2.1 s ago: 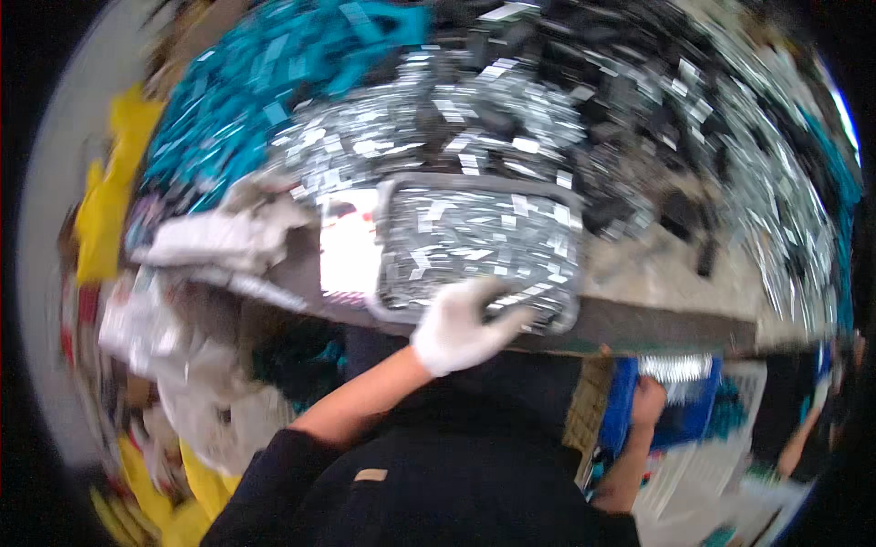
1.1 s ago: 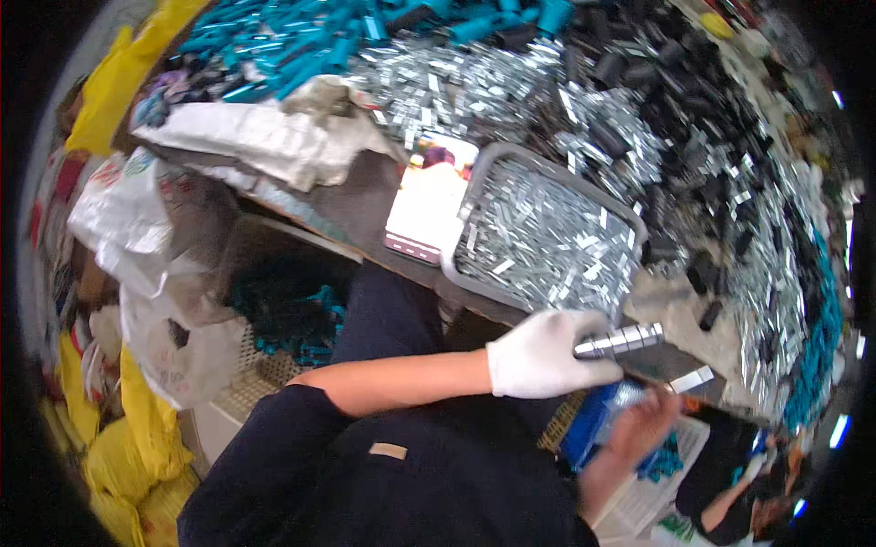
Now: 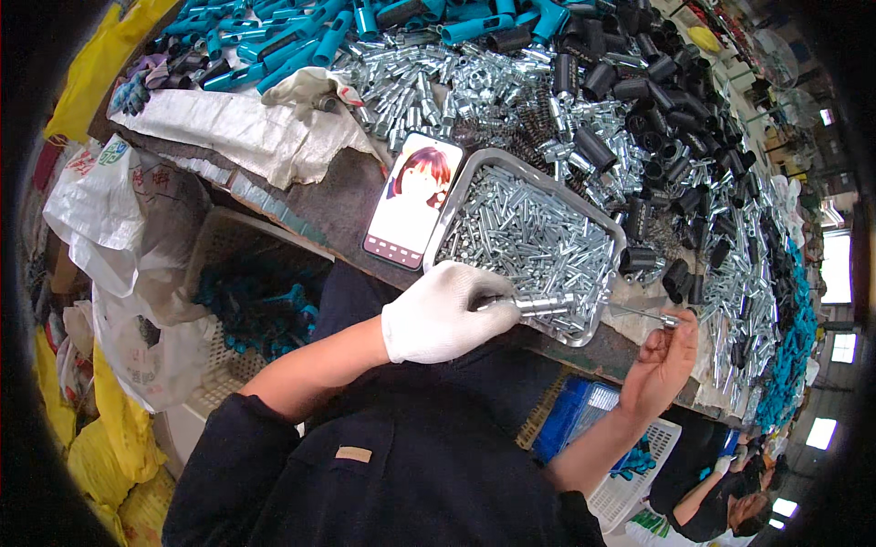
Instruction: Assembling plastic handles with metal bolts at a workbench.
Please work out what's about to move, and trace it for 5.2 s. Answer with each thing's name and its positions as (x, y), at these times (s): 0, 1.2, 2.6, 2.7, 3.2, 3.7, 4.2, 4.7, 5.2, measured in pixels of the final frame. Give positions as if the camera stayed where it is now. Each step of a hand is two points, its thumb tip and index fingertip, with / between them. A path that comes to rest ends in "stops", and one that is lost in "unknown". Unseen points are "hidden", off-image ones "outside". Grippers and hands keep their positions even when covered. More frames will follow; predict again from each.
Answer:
shiny metal barrel tube: (537, 305) (542, 304) (565, 279) (568, 289) (546, 295) (538, 275) (528, 275) (518, 276) (549, 309)
thin metal plunger rod: (654, 317) (597, 298) hidden hidden hidden hidden hidden hidden hidden
straight slotted teal plastic tube: hidden hidden (451, 24) (451, 24) (494, 25) (667, 280) (623, 350) (588, 301) (613, 329)
left hand: (513, 317)/(509, 309) (537, 321)/(530, 300) (559, 292)/(543, 291) (562, 296)/(547, 293) (559, 299)/(551, 290) (549, 286)/(533, 278) (538, 271)/(524, 272) (538, 286)/(523, 273) (533, 316)/(523, 307)
right hand: (684, 319)/(674, 312) (619, 295)/(607, 286) (477, 84)/(480, 39) (462, 61)/(469, 16) (524, 47)/(534, 47) (673, 276)/(628, 254) (626, 343)/(628, 328) (602, 294)/(609, 282) (633, 328)/(631, 323)

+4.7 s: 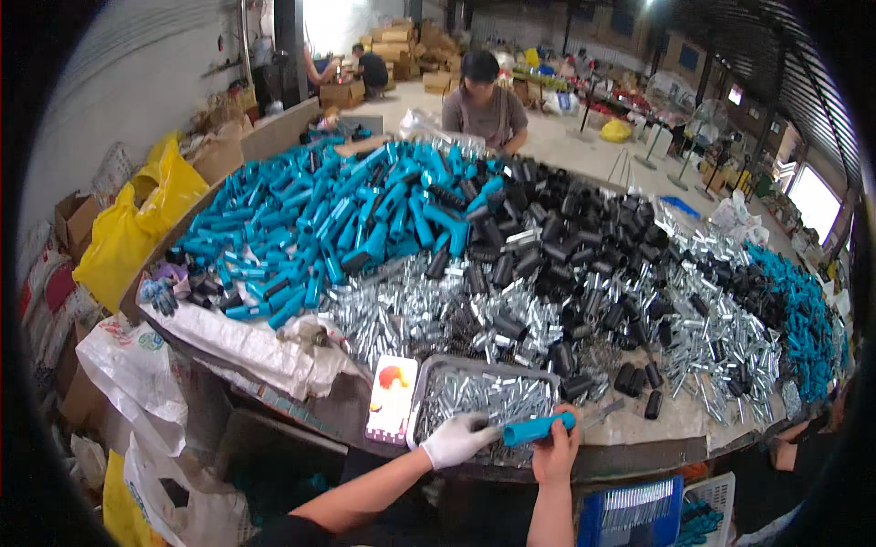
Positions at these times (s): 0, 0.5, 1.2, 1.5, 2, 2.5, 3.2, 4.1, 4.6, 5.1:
shiny metal barrel tube: (486, 429) (505, 443) hidden hidden hidden hidden hidden (530, 486) (507, 486) hidden
straight slotted teal plastic tube: (539, 428) (569, 439) (518, 457) (508, 447) (483, 418) (475, 403) (501, 416) (543, 422) (515, 428) (515, 422)
left hand: (500, 431)/(492, 427) (491, 450)/(488, 447) (475, 458)/(482, 448) (474, 452)/(477, 438) (481, 436)/(479, 417) (477, 421)/(473, 405) (500, 437)/(498, 412) (505, 409)/(498, 408) (499, 433)/(492, 426) (501, 431)/(498, 423)
right hand: (556, 419)/(561, 408) (592, 432)/(592, 428) (555, 441)/(540, 445) (544, 431)/(533, 435) (538, 406)/(532, 399) (516, 411)/(517, 407) (517, 414)/(521, 398) (561, 420)/(536, 418) (523, 427)/(506, 429) (522, 427)/(517, 406)

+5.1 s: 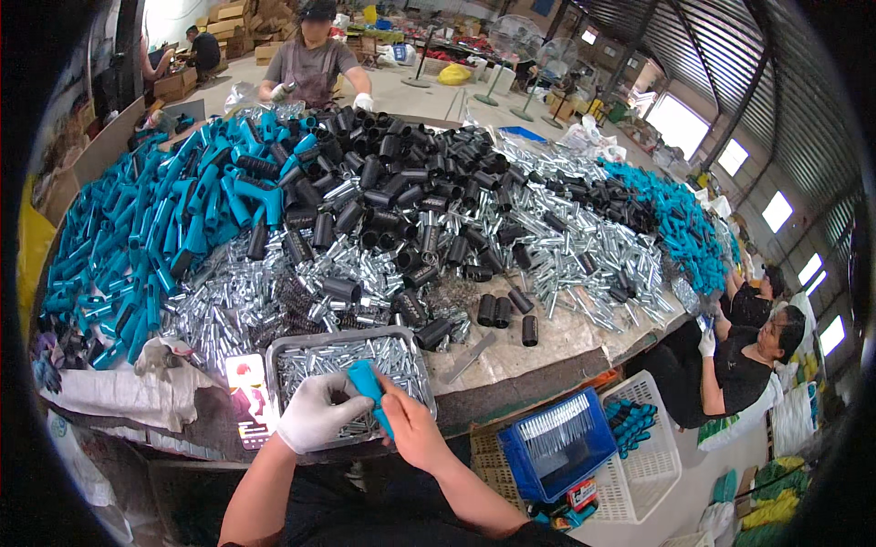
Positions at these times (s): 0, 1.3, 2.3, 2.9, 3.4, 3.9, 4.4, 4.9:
shiny metal barrel tube: hidden (415, 472) (449, 383) (423, 429) (423, 489) (402, 460) (400, 460) hidden
straight slotted teal plastic tube: (372, 397) (377, 415) (449, 324) (408, 353) (388, 474) (377, 417) (376, 420) (375, 425)
black plastic grip sleeve: hidden hidden hidden (358, 353) (360, 369) (363, 384) (363, 390) (365, 392)
small coil spring: hidden hidden hidden hidden hidden hidden (312, 310) (339, 369)
left hand: (365, 409)/(360, 401) (372, 425)/(343, 419) (374, 401)/(376, 403) (349, 395)/(335, 362) (343, 443)/(331, 433) (307, 320)/(298, 318) (313, 306)/(310, 299) (341, 365)/(329, 366)
right hand: (386, 398)/(376, 377) (389, 404)/(361, 415) (460, 315)/(442, 323) (423, 343)/(395, 355) (379, 459)/(370, 473) (364, 392)/(354, 393) (367, 393)/(355, 394) (371, 397)/(358, 397)

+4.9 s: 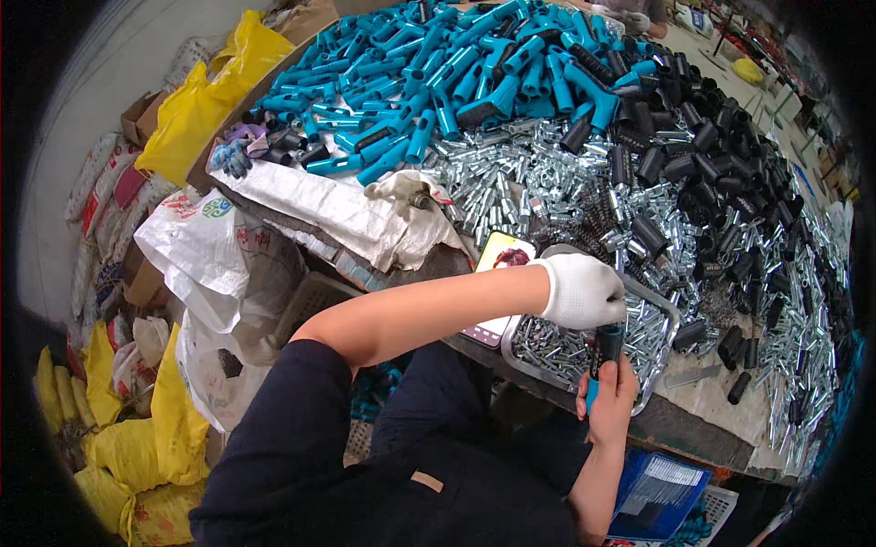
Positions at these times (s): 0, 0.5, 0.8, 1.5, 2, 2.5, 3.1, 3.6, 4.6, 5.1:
straight slotted teal plastic tube: (594, 383) (598, 386) (600, 386) (601, 387) (592, 389) (604, 382) (609, 400) (601, 389) (606, 427) (637, 396)
black plastic grip sleeve: (609, 347) (613, 351) (615, 352) (617, 350) (583, 365) (627, 348) (632, 363) (619, 345) (622, 398) (654, 355)
small coil spring: (615, 315) (621, 318) (623, 321) (624, 323) (576, 336) hidden hidden hidden hidden hidden
angled teal handle with black grip: (497, 103) (497, 103) (506, 93) (551, 100) (539, 269) (629, 296) (666, 295) (635, 296) (651, 292) (661, 262)
left hand: (623, 313)/(603, 304) (510, 262)/(525, 210) (523, 133)/(514, 121) (544, 136)/(530, 106) (533, 302)/(555, 264) (670, 295)/(626, 254) (709, 277)/(669, 227) (664, 261)/(628, 239) (657, 227)/(674, 242) (654, 226)/(665, 239)
right hand: (615, 357)/(597, 346) (618, 358)/(598, 346) (620, 358)/(600, 346) (623, 358)/(603, 346) (577, 377)/(578, 366) (615, 356)/(608, 352) (653, 370)/(594, 347) (629, 350)/(596, 334) (641, 388)/(592, 364) (652, 366)/(609, 354)

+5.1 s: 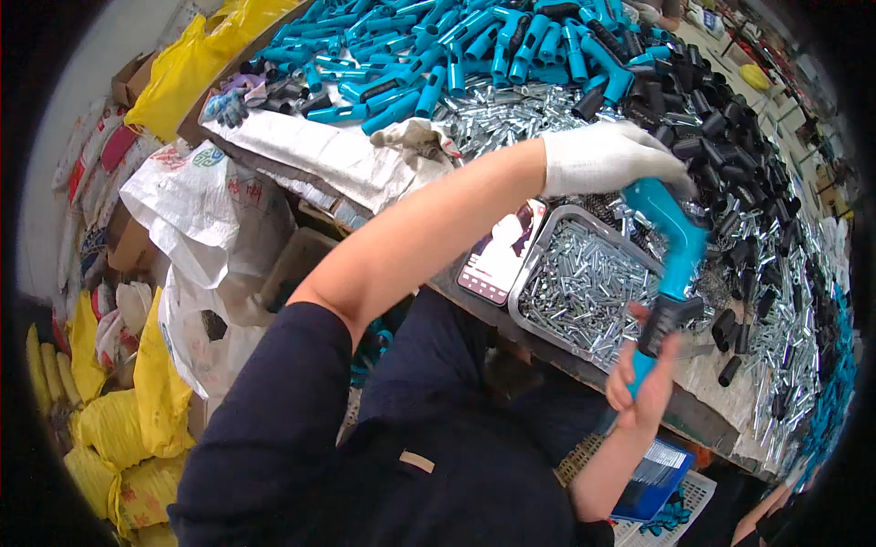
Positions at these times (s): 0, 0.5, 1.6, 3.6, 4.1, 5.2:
shiny metal barrel tube: hidden hidden (638, 374) (615, 370) (635, 397) (608, 406)
straight slotted teal plastic tube: (643, 364) hidden (667, 383) (648, 406) (668, 423) (658, 421)
black plastic grip sleeve: (661, 324) (657, 307) (691, 388) (676, 436) (689, 444) (697, 430)
angled teal handle with black grip: (677, 228) (683, 229) (724, 397) (705, 462) (708, 461) (741, 446)
short metal nozzle: hidden hidden (550, 130) (583, 338) (616, 385) (590, 401)
left hand: (675, 191)/(682, 207) (712, 222)/(682, 172) (544, 145)/(549, 140) (586, 348)/(581, 339) (606, 396)/(630, 366) (583, 420)/(573, 405)
right hand: (659, 334)/(616, 320) (659, 327)/(642, 304) (692, 376)/(669, 349) (607, 378)/(619, 357) (653, 407)/(654, 389) (630, 395)/(629, 403)

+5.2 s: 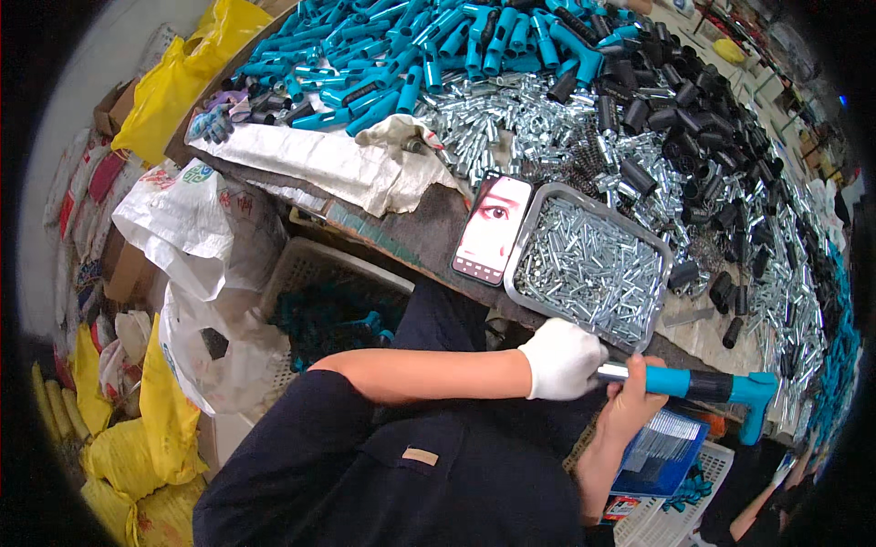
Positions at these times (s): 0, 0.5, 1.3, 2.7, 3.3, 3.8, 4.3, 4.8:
shiny metal barrel tube: (616, 373) (626, 400) (628, 372) (546, 389) hidden hidden hidden hidden
straight slotted teal plastic tube: (668, 382) (687, 388) (685, 378) (583, 408) hidden hidden hidden hidden
black plastic grip sleeve: (709, 386) (729, 374) (725, 378) (619, 425) hidden hidden hidden hidden
angled teal handle with black grip: (757, 395) (767, 358) (769, 384) (676, 452) (545, 364) hidden hidden hidden
short metal nozzle: (597, 371) (603, 402) hidden hidden hidden hidden hidden hidden
left hand: (593, 390)/(581, 377) (618, 422)/(582, 429) (601, 392)/(584, 381) (535, 398)/(547, 389) (504, 314)/(509, 304) (499, 316)/(507, 291) (544, 388)/(558, 362) (558, 379)/(551, 356)
right hand: (636, 359)/(636, 367) (651, 376)/(652, 380) (656, 360)/(652, 369) (660, 427)/(647, 398) (535, 365)/(550, 364) (513, 350)/(528, 331) (541, 359)/(546, 343) (498, 362)/(506, 344)

